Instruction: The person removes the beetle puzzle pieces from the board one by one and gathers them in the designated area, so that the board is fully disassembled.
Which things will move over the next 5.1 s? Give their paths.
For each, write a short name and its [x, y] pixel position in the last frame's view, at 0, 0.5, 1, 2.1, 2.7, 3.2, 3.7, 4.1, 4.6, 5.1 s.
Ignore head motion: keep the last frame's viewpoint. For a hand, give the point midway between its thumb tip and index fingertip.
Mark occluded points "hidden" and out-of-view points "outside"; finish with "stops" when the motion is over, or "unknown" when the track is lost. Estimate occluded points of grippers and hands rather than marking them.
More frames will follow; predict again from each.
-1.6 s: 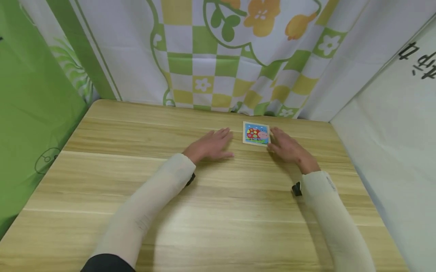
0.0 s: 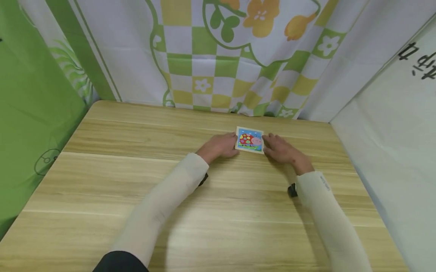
square wooden puzzle board: [250, 141] [235, 147] [221, 150] [215, 151] stops
blue corner puzzle piece: [258, 134] [243, 141] [231, 143] [224, 145] stops
blue and red edge puzzle piece: [251, 133] [236, 139] [222, 143] [215, 142] stops
blue corner puzzle piece with yellow tab: [243, 132] [227, 139] [214, 141] [207, 141] stops
pink puzzle piece: [258, 141] [243, 148] [229, 152] [222, 152] stops
left hand: [241, 144] [225, 152] unknown
right hand: [266, 141] [251, 149] [238, 153] [231, 145] [228, 148] [228, 149] [228, 149] [228, 149] [229, 144] [228, 144]

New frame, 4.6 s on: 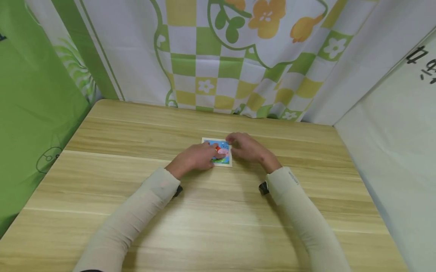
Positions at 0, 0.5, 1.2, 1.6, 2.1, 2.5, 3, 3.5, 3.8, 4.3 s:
blue corner puzzle piece: [225, 145] [225, 145] [225, 145] [226, 146] [226, 145] [226, 145] [226, 144] [227, 143] [238, 144] [258, 144]
right hand: [232, 145] [231, 145] [228, 147] [228, 148] [229, 145] [228, 145] [229, 141] [232, 139] [241, 139] [261, 138]

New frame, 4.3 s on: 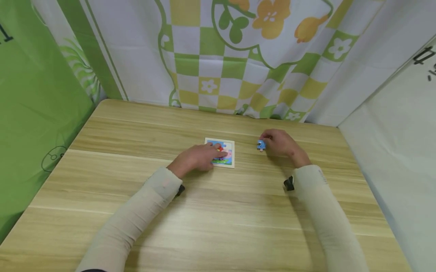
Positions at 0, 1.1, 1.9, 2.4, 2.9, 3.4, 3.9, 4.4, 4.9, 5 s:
blue corner puzzle piece: [261, 145] [274, 147] stops
right hand: [264, 139] [277, 141] [266, 138] [240, 144] [229, 149] [229, 149] [229, 149] [229, 142] stops

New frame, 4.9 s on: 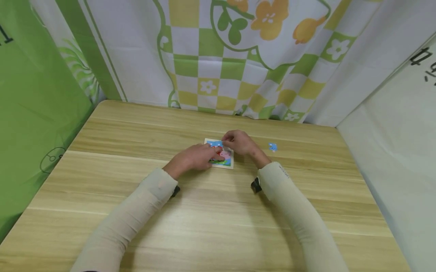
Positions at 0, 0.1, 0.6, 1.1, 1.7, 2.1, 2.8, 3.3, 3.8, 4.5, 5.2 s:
blue and red edge puzzle piece: [218, 144] [218, 144] [218, 143] [232, 140] [256, 144] stops
right hand: [226, 142] [225, 142] [226, 141] [240, 137] [263, 140] [264, 141] [264, 141] [261, 141] [245, 142] [222, 145] [219, 145]

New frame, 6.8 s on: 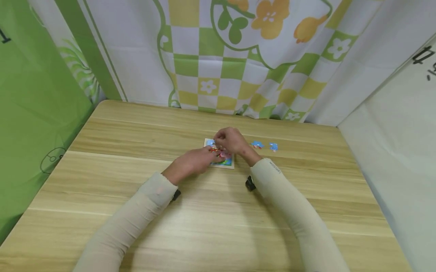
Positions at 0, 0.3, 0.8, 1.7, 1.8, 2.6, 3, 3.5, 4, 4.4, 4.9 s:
blue corner puzzle piece with yellow tab: [211, 142] [213, 140] [227, 138] [241, 142] stops
right hand: [218, 141] [221, 138] [235, 135] [248, 140] [247, 140] [246, 139] [242, 141] [235, 150] [233, 155] stops

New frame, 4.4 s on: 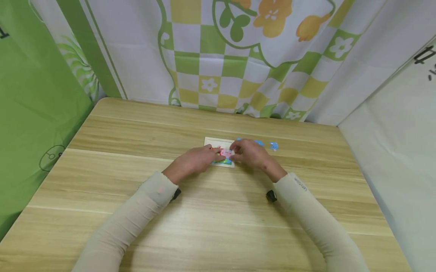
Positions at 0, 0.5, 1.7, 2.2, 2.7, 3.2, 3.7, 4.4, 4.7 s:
pink puzzle piece: [227, 153] [227, 152] [230, 150] [244, 152] [263, 156] [276, 159] [275, 158] [273, 158] hidden
right hand: [233, 154] [234, 154] [238, 146] [251, 148] [270, 152] [283, 156] [281, 155] [277, 153] [265, 152]

